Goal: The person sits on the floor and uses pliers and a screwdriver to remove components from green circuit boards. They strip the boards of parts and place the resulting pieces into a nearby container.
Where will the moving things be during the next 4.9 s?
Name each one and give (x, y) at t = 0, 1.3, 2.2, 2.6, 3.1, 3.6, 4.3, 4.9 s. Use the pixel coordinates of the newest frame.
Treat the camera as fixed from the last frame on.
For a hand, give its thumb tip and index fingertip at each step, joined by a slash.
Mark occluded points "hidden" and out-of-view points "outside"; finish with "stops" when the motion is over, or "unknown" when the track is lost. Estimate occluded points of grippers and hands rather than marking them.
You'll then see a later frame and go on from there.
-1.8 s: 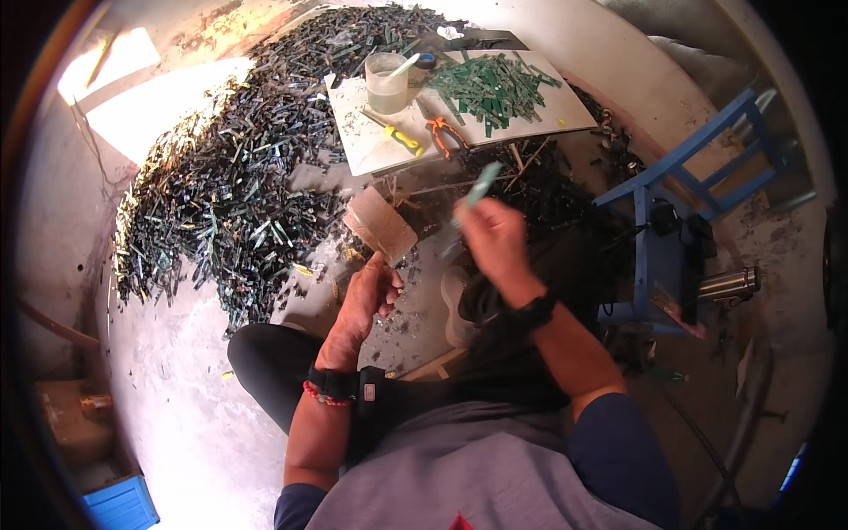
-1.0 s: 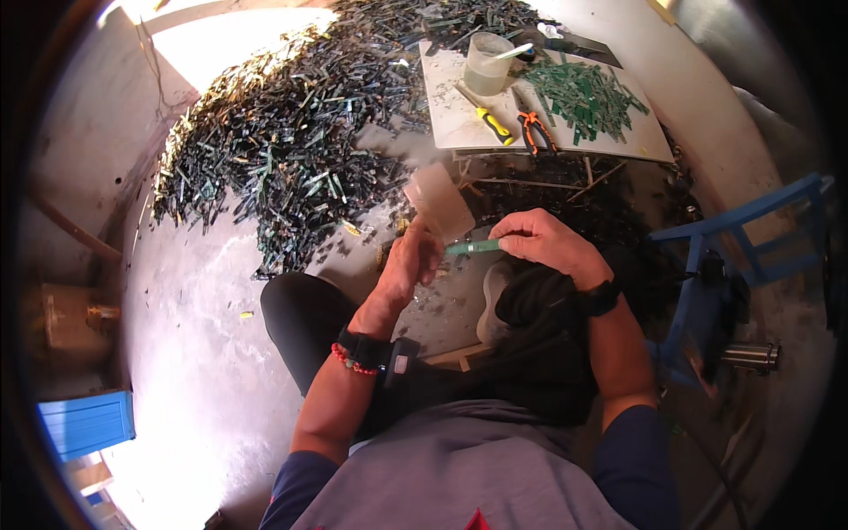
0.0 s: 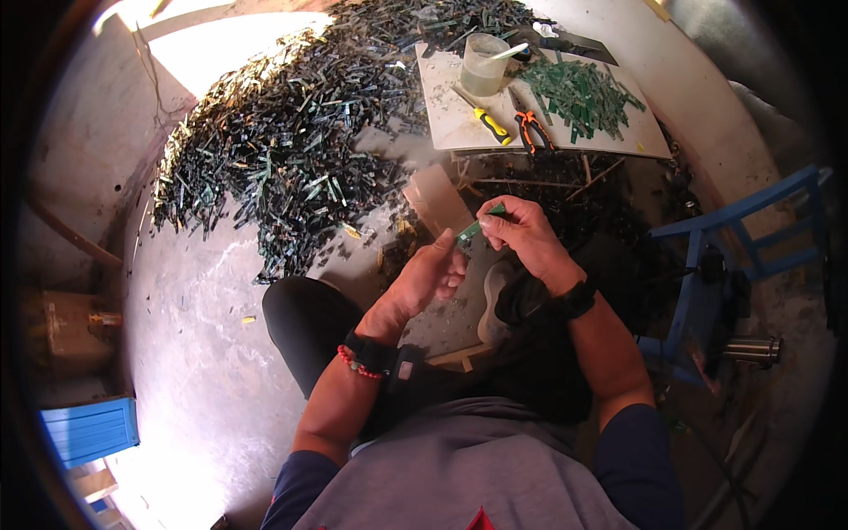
right hand: (485, 220)/(480, 221) (491, 219)/(488, 218) (468, 243)/(463, 239) (467, 233)/(472, 248) (469, 232)/(467, 246) (471, 233)/(467, 245) (480, 218)/(474, 226) (479, 216)/(472, 225)

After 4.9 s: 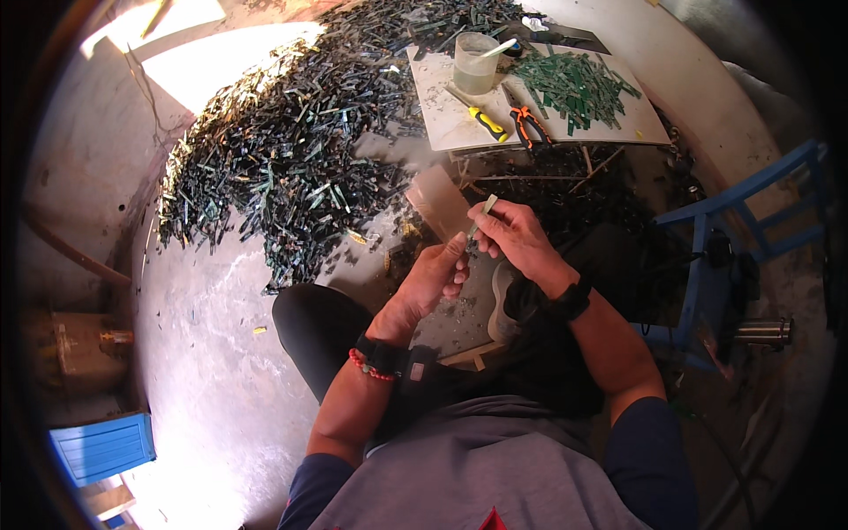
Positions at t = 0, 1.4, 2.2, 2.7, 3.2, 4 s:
narrow green circuit board: (481, 220) (448, 196) (438, 187) (441, 147) stops
pale green toothbrush: (493, 52) (521, 54) (502, 71) (498, 73) (495, 67) (486, 133)
left hand: (459, 233)/(460, 265) (429, 217)/(438, 249) (425, 206)/(435, 241) (431, 160)/(437, 195) (423, 149)/(431, 185) (428, 153)/(436, 185)
right hand: (480, 215)/(474, 223) (551, 64)/(553, 63) (532, 103)/(529, 112) (533, 106)/(523, 115) (533, 102)/(523, 111) (523, 150)/(523, 163)

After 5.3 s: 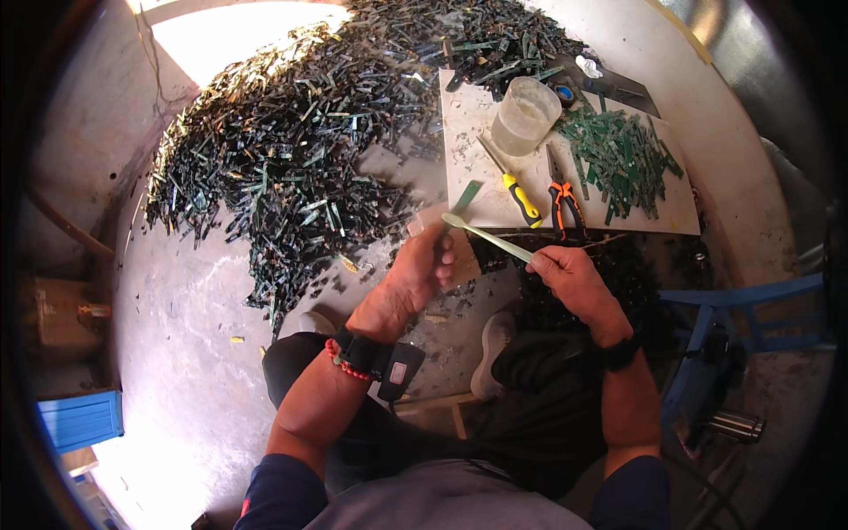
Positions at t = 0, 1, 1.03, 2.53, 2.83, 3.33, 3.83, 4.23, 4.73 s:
narrow green circuit board: (462, 203) (471, 212) (475, 209) (489, 253) (474, 252) (481, 201) (475, 209) (461, 202) (461, 213)
pale green toothbrush: (497, 241) (516, 228) (509, 231) (472, 216) (451, 215) (486, 174) (470, 179) (510, 203) (504, 216)
left hand: (438, 217)/(444, 243) (448, 220)/(447, 240) (449, 219)/(448, 240) (461, 238)/(455, 267) (436, 213)/(447, 251) (475, 224)/(477, 259) (455, 222)/(458, 254) (439, 219)/(443, 252) (431, 219)/(444, 251)
right hand: (538, 254)/(538, 266) (556, 245)/(550, 265) (555, 245)/(550, 265) (509, 245)/(507, 249) (487, 248)/(480, 248) (487, 212)/(483, 215) (480, 215)/(476, 224) (531, 239)/(526, 253) (533, 245)/(520, 264)

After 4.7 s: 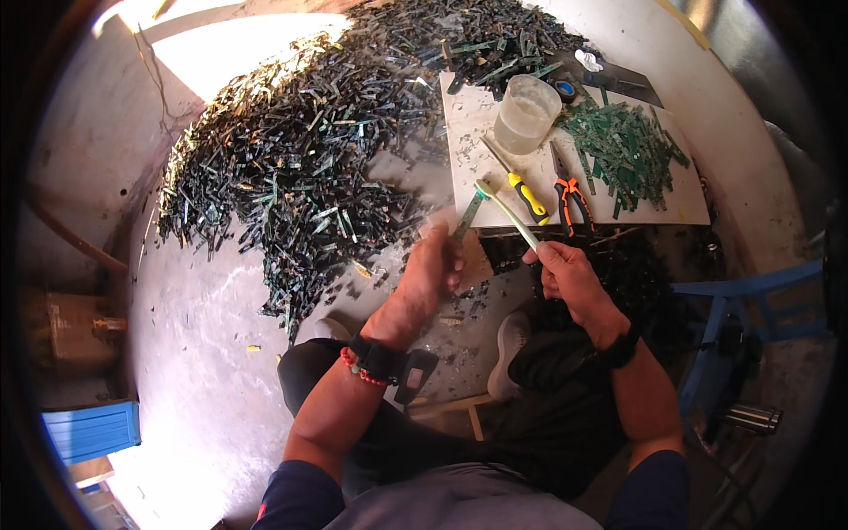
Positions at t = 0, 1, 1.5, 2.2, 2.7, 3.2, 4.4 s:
narrow green circuit board: (469, 215) (468, 208) (466, 208) (472, 217) (469, 214) (468, 213) (491, 217)
pale green toothbrush: (511, 216) (513, 220) (508, 232) (520, 229) (523, 229) (522, 226) (553, 115)
left hand: (439, 222)/(454, 254) (446, 218)/(454, 245) (441, 219)/(453, 244) (453, 225)/(453, 248) (455, 231)/(456, 254) (453, 231)/(457, 255) (457, 240)/(462, 264)
right hand: (542, 244)/(530, 264) (542, 246)/(538, 265) (541, 253)/(538, 272) (562, 243)/(557, 266) (556, 250)/(549, 267) (554, 249)/(550, 267) (540, 169)/(538, 166)

